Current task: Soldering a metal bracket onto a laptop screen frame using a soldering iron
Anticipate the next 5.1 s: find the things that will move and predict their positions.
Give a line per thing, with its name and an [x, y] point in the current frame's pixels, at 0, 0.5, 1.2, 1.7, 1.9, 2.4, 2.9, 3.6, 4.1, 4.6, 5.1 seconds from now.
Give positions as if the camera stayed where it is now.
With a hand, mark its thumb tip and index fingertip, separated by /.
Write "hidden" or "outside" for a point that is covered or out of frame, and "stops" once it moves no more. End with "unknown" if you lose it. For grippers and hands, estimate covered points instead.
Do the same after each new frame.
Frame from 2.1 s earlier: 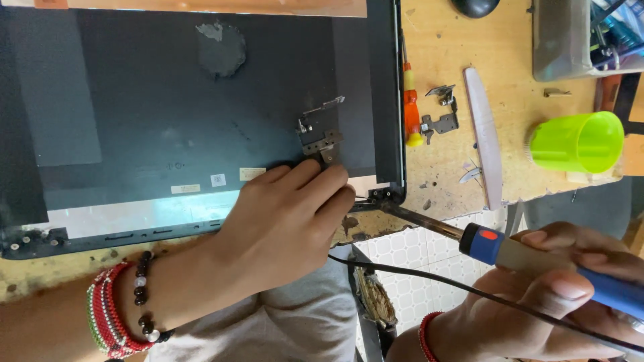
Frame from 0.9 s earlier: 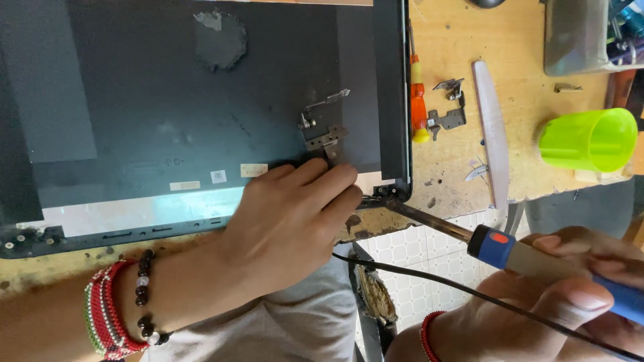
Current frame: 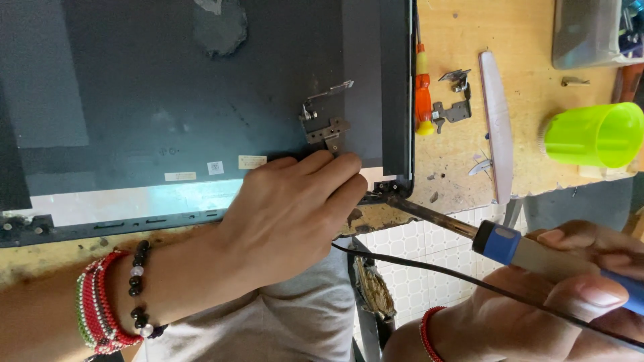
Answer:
left hand: [326, 194]/[350, 188] [328, 192]/[347, 186] [328, 195]/[350, 182] [323, 193]/[345, 189] [323, 194]/[347, 186] [323, 195]/[345, 190] [318, 199]/[340, 197] [329, 192]/[346, 195] [323, 193]/[340, 198] [325, 192]/[345, 191] [328, 190]/[343, 185]
right hand: [617, 287]/[591, 263] [612, 287]/[585, 267] [614, 283]/[589, 258] [609, 281]/[588, 255] [612, 283]/[588, 254] [603, 280]/[573, 258] [610, 277]/[558, 267] [603, 272]/[568, 261] [601, 278]/[574, 255] [607, 286]/[565, 267] [600, 288]/[573, 256]

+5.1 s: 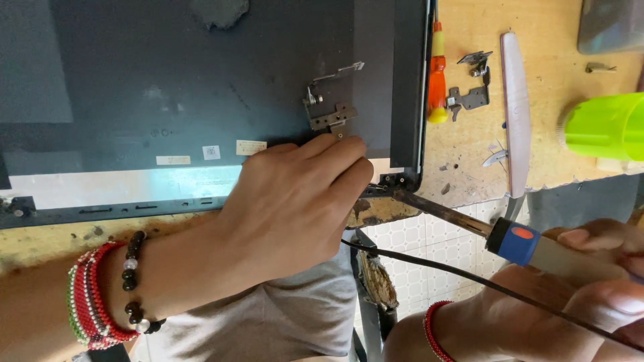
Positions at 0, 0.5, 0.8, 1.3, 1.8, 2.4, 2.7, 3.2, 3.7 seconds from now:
black tweezers: [374, 187] [373, 187] [373, 188] [372, 188] [372, 187] [354, 179] [355, 178] stops
left hand: [337, 182]/[353, 177] [334, 180]/[349, 180] [335, 183]/[349, 180] [331, 183]/[347, 182] [328, 188]/[347, 181] [335, 191]/[341, 173] [334, 190]/[338, 177] [336, 187]/[339, 175] [337, 188]/[341, 172]
right hand: outside/[605, 258] outside/[599, 254] [642, 281]/[588, 265] [639, 284]/[605, 249] [636, 284]/[568, 264] [631, 288]/[557, 271] [628, 286]/[565, 257] [630, 280]/[552, 275] [640, 270]/[583, 252]

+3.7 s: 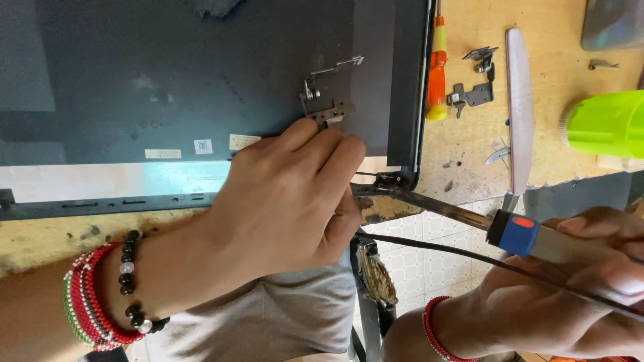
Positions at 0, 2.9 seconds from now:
metal hinge bracket with long arm: [326, 104] [399, 209]
black tweezers: [360, 175] [295, 190]
left hand: [339, 188]/[343, 172] [414, 231]/[393, 222]

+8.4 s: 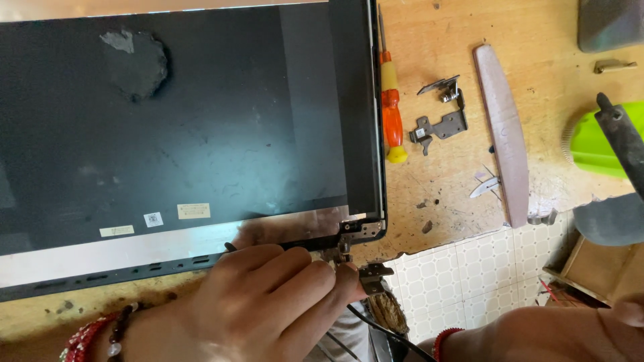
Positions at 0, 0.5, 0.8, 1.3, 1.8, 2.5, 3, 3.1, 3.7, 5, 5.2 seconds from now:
blue and grey soldering iron: hidden hidden hidden outside [495, 344] [484, 335] [487, 332] [486, 331] [485, 339] [476, 260] [469, 223]
metal hinge bracket with long arm: [355, 253] [316, 179] [266, 141] [240, 158] stops
black tweezers: [231, 248] [285, 183] [256, 167] [280, 228] [313, 238] [315, 243] [319, 243] [320, 243] [324, 245] [329, 245] [328, 235]
left hand: [362, 278]/[339, 279] [321, 203]/[309, 205] [279, 172]/[249, 129] [289, 252]/[287, 246] [288, 236]/[306, 239] [289, 241]/[299, 251] [283, 238]/[298, 247] [287, 238]/[297, 248] [308, 238]/[303, 244] [301, 246]/[315, 240] [305, 238]/[322, 228]

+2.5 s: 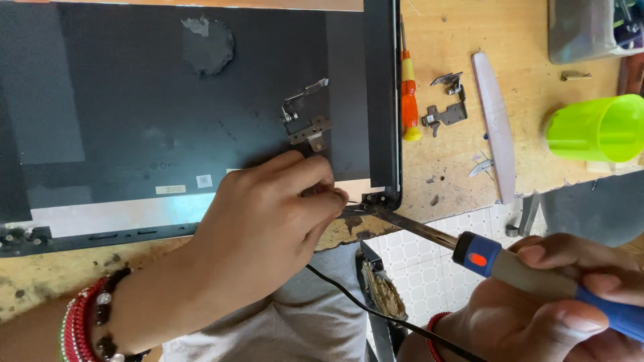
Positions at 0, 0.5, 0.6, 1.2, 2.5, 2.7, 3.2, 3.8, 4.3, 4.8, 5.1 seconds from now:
blue and grey soldering iron: [496, 262] [498, 260] [497, 259] [498, 260] [476, 232] [464, 212] [485, 235] [517, 272] [510, 275] stops
left hand: [327, 202]/[335, 212] [321, 202]/[333, 210] [324, 202]/[333, 210] [341, 203]/[338, 207] [333, 211]/[347, 205] [336, 206]/[351, 197] [343, 195]/[346, 200] [346, 204]/[350, 202] [345, 206]/[346, 206] stops
right hand: [582, 309]/[595, 283] [589, 310]/[598, 279] [588, 311]/[598, 278] [586, 312]/[593, 273] [503, 250]/[527, 236] [530, 216]/[502, 203] [555, 242]/[553, 231] [603, 307]/[594, 276] [601, 316]/[596, 282] [596, 317]/[595, 287] [598, 317]/[602, 282]

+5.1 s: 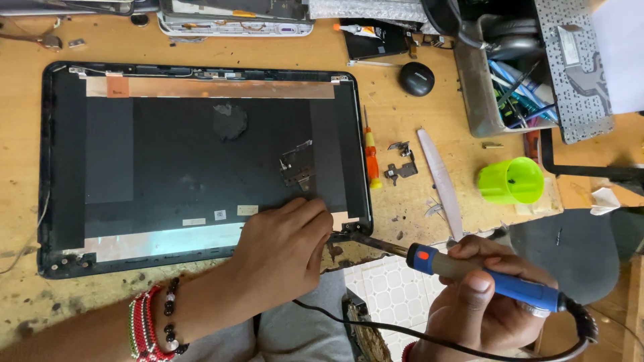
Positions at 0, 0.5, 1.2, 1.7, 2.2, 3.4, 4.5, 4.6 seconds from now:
blue and grey soldering iron: [436, 262] [433, 263] [433, 262] [431, 261] [431, 261] [431, 261] [452, 269] [449, 268]
left hand: [325, 233]/[323, 235] [320, 232]/[321, 235] [313, 234]/[320, 236] [311, 236]/[318, 238] [311, 234]/[318, 237] [312, 234]/[321, 235] [315, 231]/[321, 235] [321, 233]/[325, 236]

